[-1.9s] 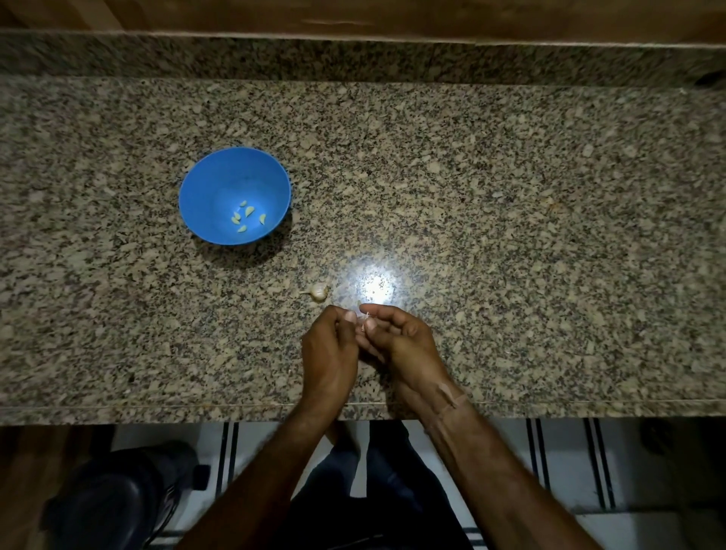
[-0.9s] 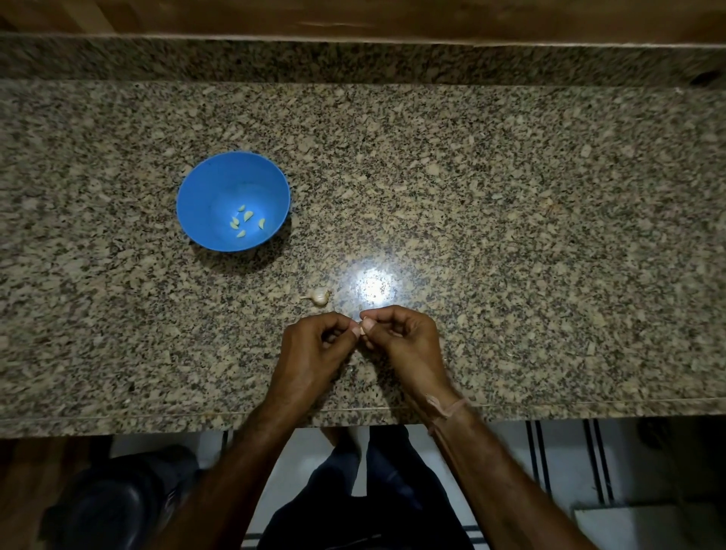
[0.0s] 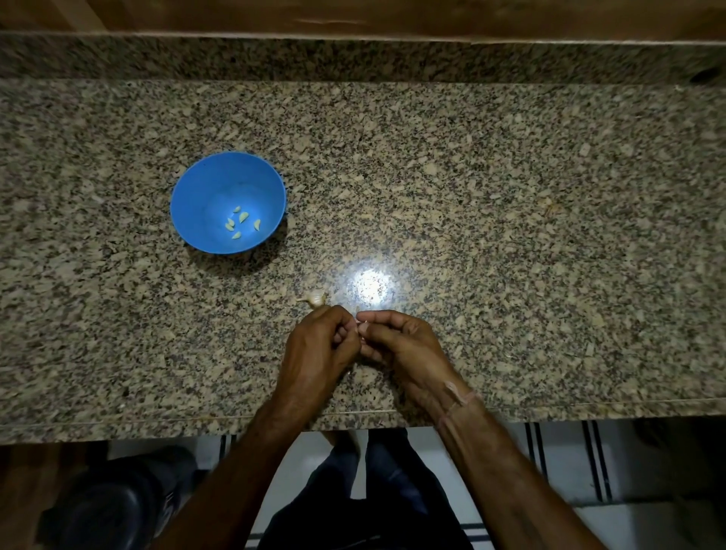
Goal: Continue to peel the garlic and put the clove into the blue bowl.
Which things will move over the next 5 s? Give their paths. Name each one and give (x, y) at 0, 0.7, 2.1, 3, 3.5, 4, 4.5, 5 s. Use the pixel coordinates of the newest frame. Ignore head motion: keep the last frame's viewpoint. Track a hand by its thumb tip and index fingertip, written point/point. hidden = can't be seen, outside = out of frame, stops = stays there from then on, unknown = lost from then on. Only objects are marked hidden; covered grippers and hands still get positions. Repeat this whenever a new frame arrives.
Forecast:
garlic clove: (361, 328) (364, 324) (356, 319) (352, 316) (351, 318) (347, 319) (351, 317) (355, 320)
left hand: (357, 332)/(353, 337) (360, 325)/(360, 323) (349, 315)/(354, 316) (346, 318)/(347, 315) (342, 318)/(344, 314) (341, 317)/(345, 319) (344, 323)/(347, 318) (351, 319)/(355, 324)
right hand: (361, 329)/(356, 321) (367, 324)/(365, 317) (363, 311)/(360, 320) (357, 316)/(354, 321) (366, 309)/(358, 310) (349, 321)/(350, 316) (356, 319)/(352, 312) (355, 320)/(353, 316)

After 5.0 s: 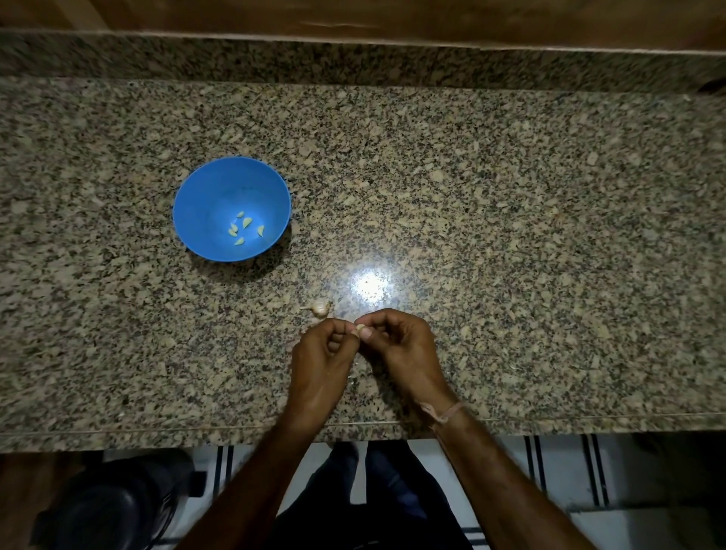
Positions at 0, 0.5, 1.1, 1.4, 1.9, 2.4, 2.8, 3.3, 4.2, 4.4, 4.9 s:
garlic clove: (360, 330) (378, 316) (367, 329) (367, 332) (361, 332) (364, 329) (366, 329) (369, 326) (379, 330) (379, 331) (319, 331)
left hand: (356, 329)/(360, 334) (350, 327)/(356, 327) (359, 330)/(365, 325) (361, 332)/(366, 330) (353, 330)/(355, 334) (366, 330)/(360, 337) (361, 329)/(358, 338) (366, 328)/(369, 324) (354, 331)/(358, 339) (354, 334)/(365, 325) (318, 334)/(321, 327)
right hand: (360, 330)/(358, 326) (377, 317)/(376, 312) (371, 329)/(368, 324) (374, 330)/(368, 326) (368, 329)/(361, 327) (376, 320)/(366, 324) (375, 324)/(361, 323) (374, 317)/(372, 323) (386, 332)/(382, 323) (385, 332)/(383, 326) (387, 335)/(385, 319)

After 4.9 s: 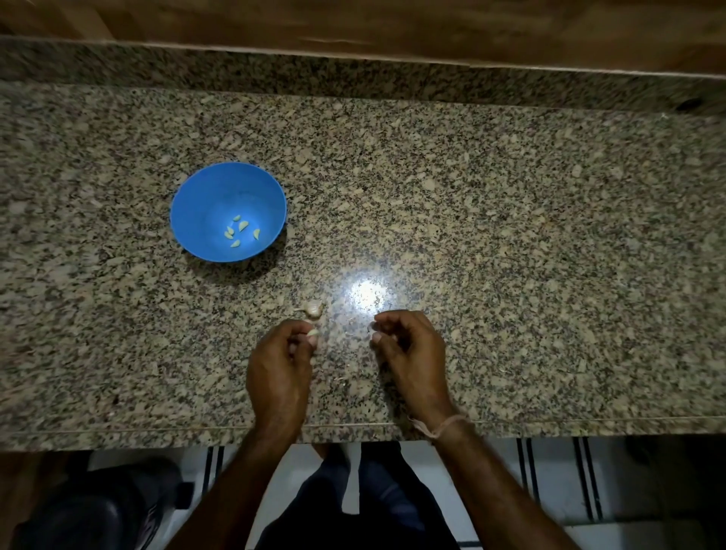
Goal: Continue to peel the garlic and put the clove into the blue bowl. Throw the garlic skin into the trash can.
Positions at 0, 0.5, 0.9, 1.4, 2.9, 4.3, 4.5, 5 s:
garlic skin pieces: hidden (375, 319) (376, 332) (410, 338) (345, 348) outside outside outside
left hand: (311, 334)/(314, 327) (377, 336)/(372, 307) (363, 330)/(370, 334) (323, 354)/(332, 351) (318, 370)/(320, 362) outside outside outside
right hand: (378, 336)/(377, 320) (404, 338)/(396, 307) (379, 327)/(380, 331) (415, 337)/(412, 343) (359, 348)/(354, 348) outside outside (92, 534)/(82, 542)

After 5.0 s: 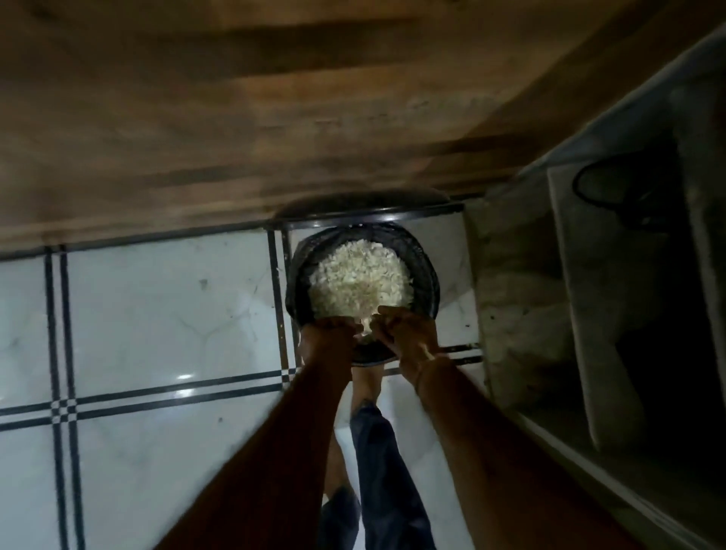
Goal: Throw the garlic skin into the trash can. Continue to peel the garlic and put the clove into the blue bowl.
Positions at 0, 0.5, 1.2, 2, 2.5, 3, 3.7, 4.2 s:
left hand: (352, 330)/(355, 326) (397, 312)/(409, 312) unknown
right hand: (388, 331)/(375, 319) (397, 312)/(383, 308) unknown

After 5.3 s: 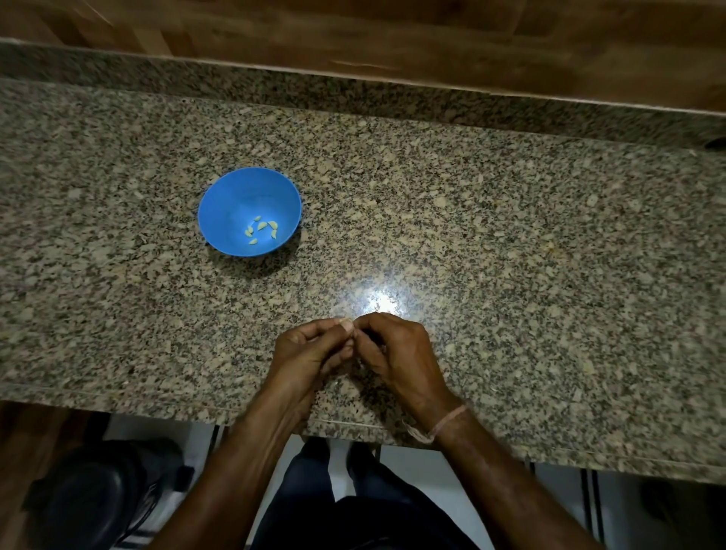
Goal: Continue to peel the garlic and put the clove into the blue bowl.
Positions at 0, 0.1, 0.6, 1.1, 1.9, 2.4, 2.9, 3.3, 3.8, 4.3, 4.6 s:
garlic bulb: (348, 327) (349, 325) (345, 327) (347, 322) (334, 310) stops
garlic clove: hidden hidden hidden hidden (367, 327) (358, 331) (350, 336) (343, 340) (350, 335) (350, 341) (359, 340)
left hand: (351, 327)/(351, 325) (351, 327)/(352, 324) (346, 326)/(347, 325) (349, 321)/(350, 320) (341, 311)/(335, 301) (341, 349)/(315, 324) (340, 358)/(317, 324) (339, 344)/(342, 341) (343, 336)/(348, 335) (347, 344)/(351, 345) (351, 342)/(356, 348)
right hand: (355, 331)/(352, 329) (356, 328)/(351, 326) (351, 325)/(346, 323) (355, 320)/(349, 317) (372, 323)/(369, 328) (361, 335)/(365, 346) (366, 338)/(368, 350) (348, 339)/(345, 340) (354, 336)/(350, 335) (352, 345)/(353, 342) (362, 343)/(355, 338)

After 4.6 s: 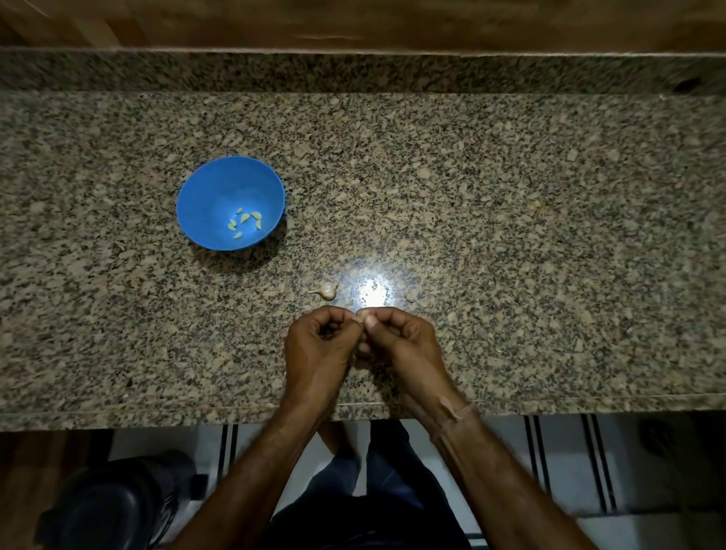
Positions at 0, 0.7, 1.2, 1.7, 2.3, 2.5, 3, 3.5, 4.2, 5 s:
left hand: (355, 322)/(360, 327) (341, 319)/(353, 318) (352, 308)/(351, 306) (348, 315)/(349, 314) (348, 312)/(352, 313) (349, 309)/(353, 309) (352, 315)/(357, 315) (350, 311)/(365, 323) (344, 312)/(349, 311) (342, 313)/(346, 309)

